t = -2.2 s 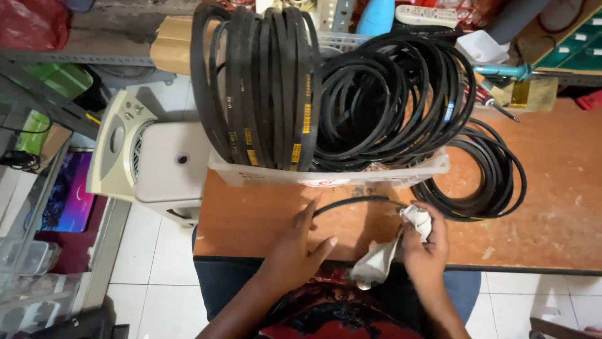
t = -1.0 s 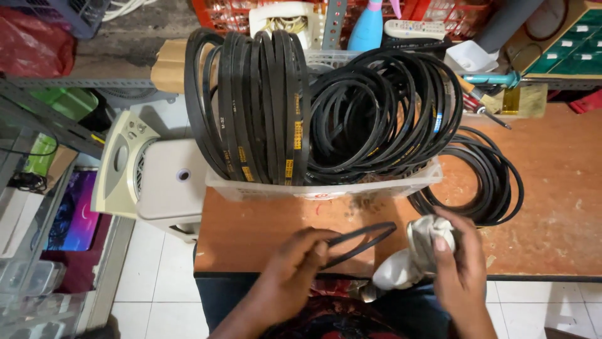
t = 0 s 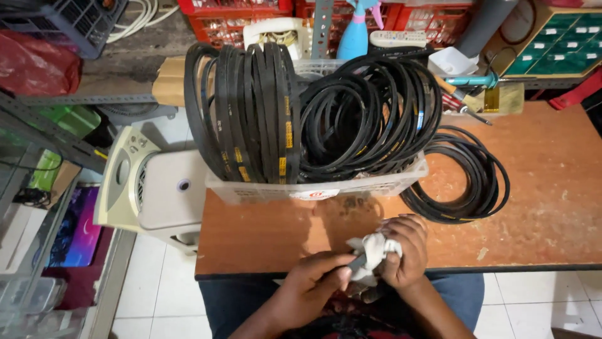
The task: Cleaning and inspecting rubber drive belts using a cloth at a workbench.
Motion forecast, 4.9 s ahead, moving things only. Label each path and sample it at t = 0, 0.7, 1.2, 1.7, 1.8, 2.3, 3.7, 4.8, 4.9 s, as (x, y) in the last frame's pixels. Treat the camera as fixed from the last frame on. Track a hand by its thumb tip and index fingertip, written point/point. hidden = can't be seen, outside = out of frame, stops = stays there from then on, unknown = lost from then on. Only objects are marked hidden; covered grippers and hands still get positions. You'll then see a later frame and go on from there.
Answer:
black rubber drive belt: (359, 261) (336, 214) (349, 213) (348, 210) (350, 212) (350, 212) (371, 213) (360, 237) (364, 238)
white cleaning cloth: (373, 254) (398, 246) (401, 190) (406, 223) (405, 225) (422, 248) (344, 230) (374, 216) (371, 215)
left hand: (347, 272)/(355, 265) (297, 243)/(310, 233) (321, 241)/(332, 233) (314, 236)/(324, 228) (318, 236)/(326, 228) (316, 238)/(327, 231) (340, 253)/(347, 246) (354, 256)/(347, 260) (354, 252)/(341, 272)
right hand: (392, 257)/(385, 234) (451, 215)/(452, 214) (392, 224)/(398, 189) (408, 242)/(414, 204) (399, 258)/(408, 208) (434, 255)/(437, 228) (346, 255)/(349, 237) (368, 217)/(376, 198) (378, 210)/(395, 191)

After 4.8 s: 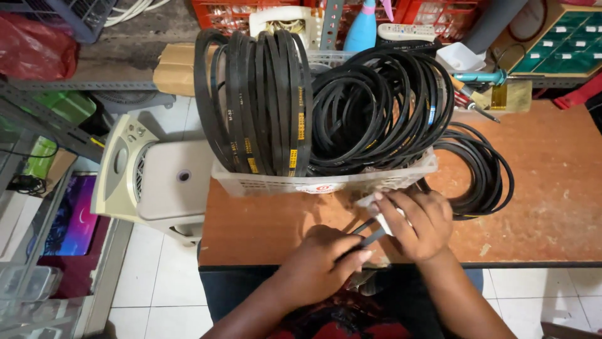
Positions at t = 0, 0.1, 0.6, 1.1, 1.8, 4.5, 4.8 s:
black rubber drive belt: (370, 234) (373, 235) (371, 241) (385, 235) (388, 225) (395, 235) (381, 241)
white cleaning cloth: (384, 213) (380, 212) (377, 219) (390, 211) (421, 193) (420, 197) (373, 207)
left hand: (364, 253)/(357, 257) (363, 249)/(350, 268) (367, 255)/(353, 277) (362, 252)/(360, 267) (339, 259)/(336, 254) (355, 255)/(349, 260) (372, 259)/(376, 251)
right hand: (377, 214)/(387, 195) (387, 208)/(405, 189) (388, 219)/(398, 199) (408, 191)/(410, 185) (442, 175)/(431, 172) (515, 172)/(487, 180) (396, 197)/(398, 198)

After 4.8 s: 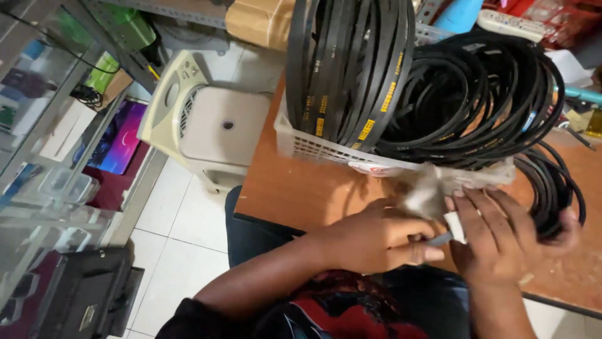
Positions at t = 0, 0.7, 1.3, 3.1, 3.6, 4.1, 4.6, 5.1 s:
black rubber drive belt: (438, 239) (473, 235) (433, 239) (422, 190) (416, 201) (459, 203) (407, 196) (439, 243)
white cleaning cloth: (436, 202) (453, 213) (467, 221) hidden (553, 303) (435, 259) (425, 247) (417, 268)
left hand: (427, 255)/(428, 248) (389, 253)/(390, 242) (407, 271)/(415, 234) (360, 214)/(357, 231) (364, 216)/(357, 235) (410, 235)/(426, 213) (373, 220)/(388, 210) (409, 241)/(435, 235)

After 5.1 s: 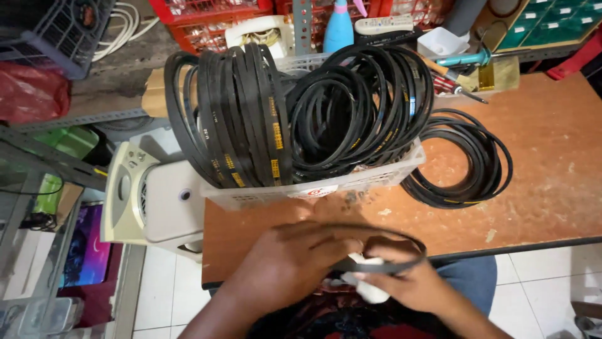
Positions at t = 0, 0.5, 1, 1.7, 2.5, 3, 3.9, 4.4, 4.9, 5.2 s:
black rubber drive belt: (372, 250) (373, 228) (343, 217) (370, 237) (367, 229) (372, 236) (372, 222) (373, 235) (381, 228) (372, 242)
white cleaning cloth: (369, 278) (408, 264) (468, 238) (368, 231) (373, 246) (389, 245) (408, 229) (402, 229) (419, 212) (388, 225)
left hand: (338, 261)/(355, 247) (344, 241)/(354, 232) (333, 241)/(342, 225) (362, 245)/(370, 238) (334, 242)/(346, 240) (372, 250)/(366, 224) (332, 232)/(324, 220) (324, 252)/(325, 259) (346, 254)/(339, 262) (358, 250)/(361, 237)
right hand: (356, 278)/(362, 275) (462, 264)/(435, 252) (473, 225)/(467, 201) (388, 247)/(368, 218) (390, 225)/(383, 208) (381, 229)/(376, 191) (422, 205)/(428, 164) (421, 203)/(426, 159) (423, 191)/(441, 143) (394, 220)/(389, 182)

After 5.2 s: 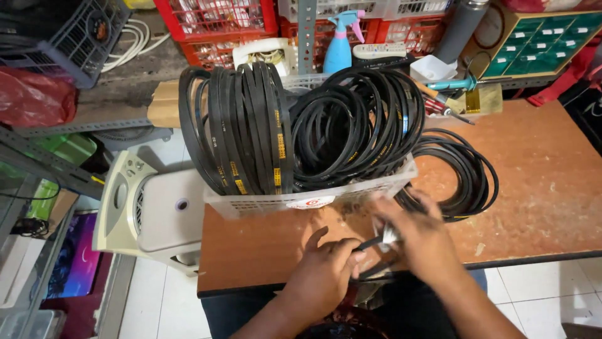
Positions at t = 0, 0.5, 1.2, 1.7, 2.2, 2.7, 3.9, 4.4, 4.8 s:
black rubber drive belt: (371, 250) (373, 248) (399, 243) (395, 241) (383, 247) (378, 243) (389, 246) (370, 254) (386, 254)
white cleaning cloth: (386, 235) (383, 239) (406, 197) (402, 199) (403, 231) (392, 231) (405, 199) (408, 256) (460, 252)
left hand: (357, 258)/(360, 245) (364, 265)/(365, 252) (351, 262)/(346, 280) (346, 269)/(347, 277) (356, 262)/(348, 268) (359, 257)/(357, 252) (345, 258)/(338, 264) (313, 243)/(318, 268) (316, 250)/(321, 269)
right hand: (391, 231)/(388, 193) (382, 235)/(388, 191) (435, 191)/(455, 161) (432, 198)/(445, 159) (423, 215)/(425, 201) (412, 234)/(414, 190) (442, 219)/(437, 177) (431, 244)/(430, 229) (546, 225)/(536, 226)

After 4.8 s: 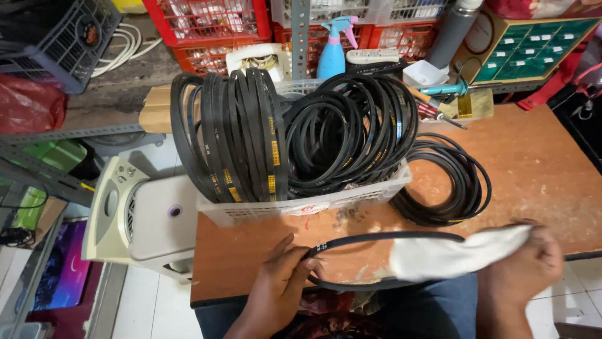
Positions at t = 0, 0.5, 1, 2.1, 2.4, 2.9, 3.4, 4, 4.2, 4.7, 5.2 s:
black rubber drive belt: (384, 259) (337, 241) (384, 250) (379, 227) (385, 241) (357, 243) (344, 242) (355, 252) (380, 269) (399, 250) (309, 251)
white cleaning cloth: (456, 254) (594, 288) (417, 294) (489, 271) (521, 265) (492, 246) (465, 249) (484, 261) (469, 252) (458, 245) (411, 260)
left hand: (313, 256)/(319, 275) (278, 243)/(292, 255) (297, 234)/(320, 237) (290, 224)/(305, 228) (292, 234)/(301, 234) (269, 234)/(278, 248) (263, 241)/(268, 227) (266, 254)/(277, 245) (333, 297)/(328, 230) (403, 282)/(395, 291) (226, 244)/(233, 268)
right hand: (539, 227)/(530, 228) (594, 250)/(587, 266) (437, 282)/(413, 258) (494, 264)/(501, 257) (528, 252)/(538, 245) (508, 244)/(498, 226) (480, 254)/(463, 230) (490, 265)/(475, 241) (471, 285)/(433, 261) (466, 262)/(445, 236) (417, 264)/(413, 248)

